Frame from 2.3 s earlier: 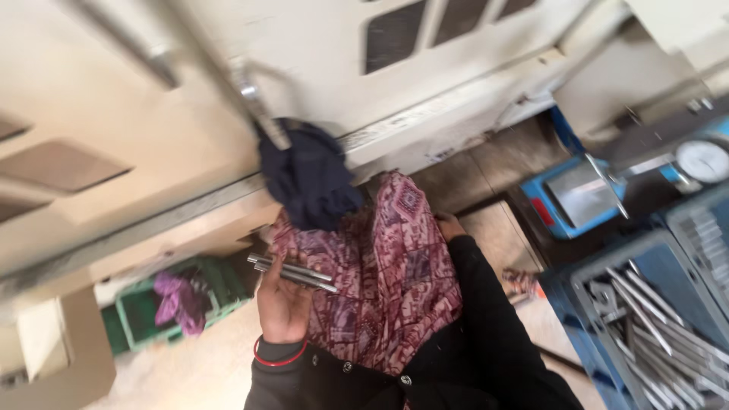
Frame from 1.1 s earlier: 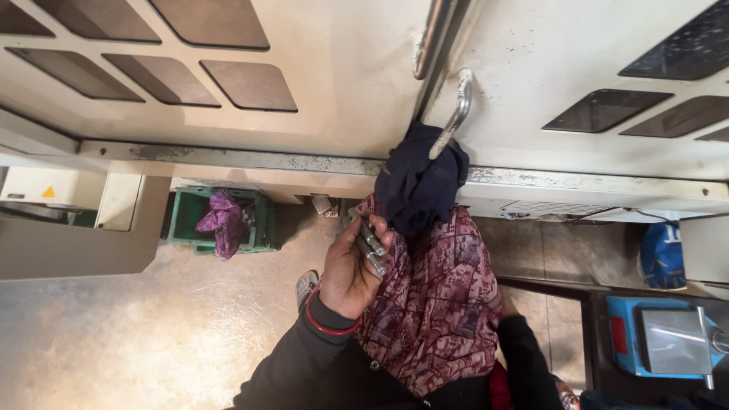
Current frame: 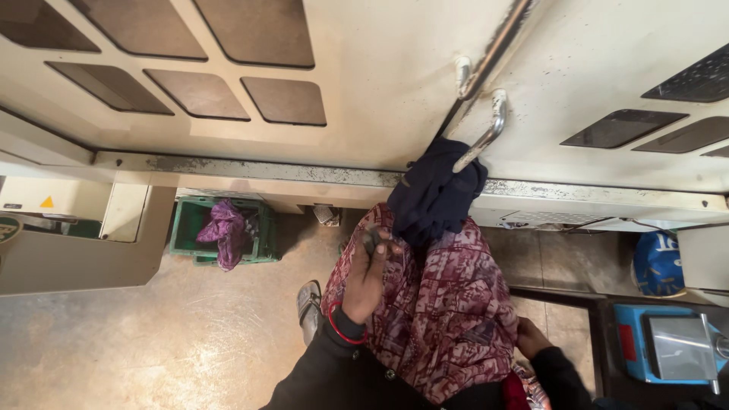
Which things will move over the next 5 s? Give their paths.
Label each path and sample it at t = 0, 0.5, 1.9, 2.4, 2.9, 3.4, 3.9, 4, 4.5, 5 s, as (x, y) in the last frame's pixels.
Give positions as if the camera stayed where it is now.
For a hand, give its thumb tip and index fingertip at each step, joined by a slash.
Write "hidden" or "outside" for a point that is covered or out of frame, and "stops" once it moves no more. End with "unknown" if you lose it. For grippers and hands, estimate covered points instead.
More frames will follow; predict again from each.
steel rod with machined end: (370, 244) (347, 270) (414, 84) (444, 79) (430, 87) (436, 95) stops
steel rod with machined end: (376, 239) (355, 275) (494, 119) (510, 117) (505, 118) (502, 126) (499, 129) stops
left hand: (382, 244)/(389, 233) (355, 269)/(365, 259) (368, 12)/outside (424, 35)/outside (474, 59)/outside (466, 65)/outside (472, 63)/outside (473, 64)/outside (478, 69)/outside (484, 66)/outside
right hand: (493, 325)/(490, 313) (441, 272)/(444, 262) (458, 113)/(469, 106) (493, 129)/(477, 101) (484, 114)/(476, 100) (469, 115)/(473, 98) (465, 119)/(471, 104) (465, 118)/(472, 103) (468, 117)/(471, 105) (468, 116)/(468, 109)

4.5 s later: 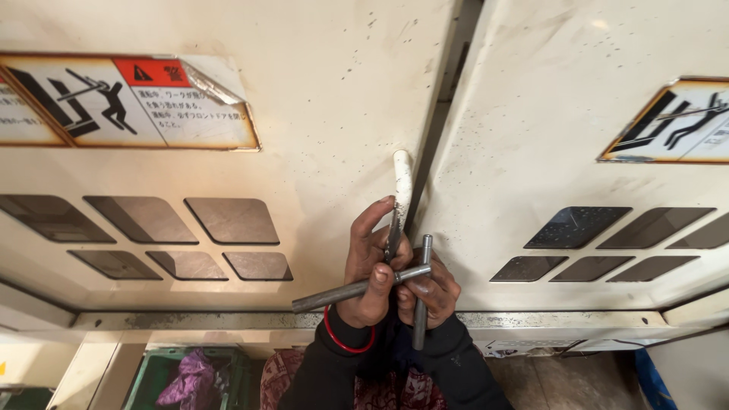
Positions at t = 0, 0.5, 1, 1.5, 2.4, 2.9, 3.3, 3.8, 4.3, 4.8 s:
left hand: (384, 271)/(388, 199) (388, 268)/(390, 197) (390, 267)/(387, 198) (394, 268)/(387, 200) (391, 270)/(385, 202) (391, 272)/(382, 205) (393, 274)/(384, 206) (391, 274)/(380, 206) stops

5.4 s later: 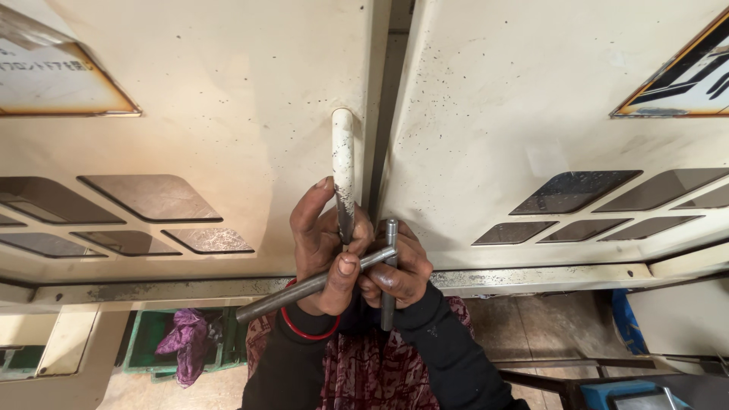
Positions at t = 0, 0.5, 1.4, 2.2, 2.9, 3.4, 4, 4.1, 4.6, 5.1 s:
right hand: (357, 276)/(367, 272) (354, 269)/(368, 268) (351, 273)/(365, 266) (353, 274)/(367, 268) (351, 268)/(366, 269) (356, 267)/(370, 266) (358, 281)/(366, 271) (362, 285)/(369, 271) (360, 277)/(363, 264) (362, 273)/(369, 247)

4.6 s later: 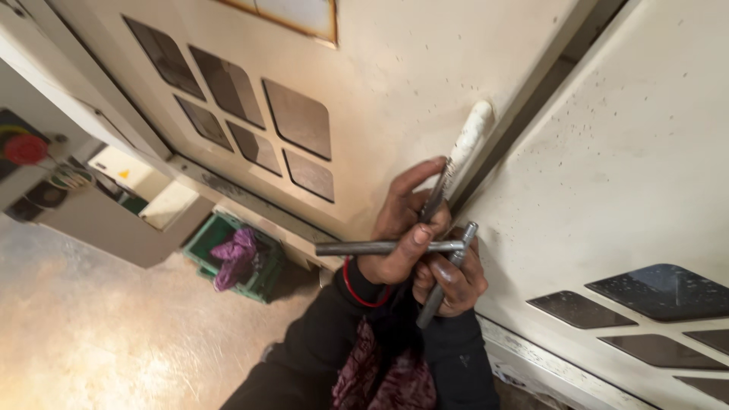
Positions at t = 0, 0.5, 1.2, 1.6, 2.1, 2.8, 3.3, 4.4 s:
steel rod with machined end: (448, 276) (444, 272) (436, 269) (442, 270) (431, 274) stops
right hand: (418, 264)/(425, 255) (420, 262)/(436, 244) (421, 249)/(432, 246) (453, 261)/(443, 229) (407, 251)/(418, 250) (406, 254)/(420, 252) (404, 253)/(414, 250) (404, 252)/(414, 248)

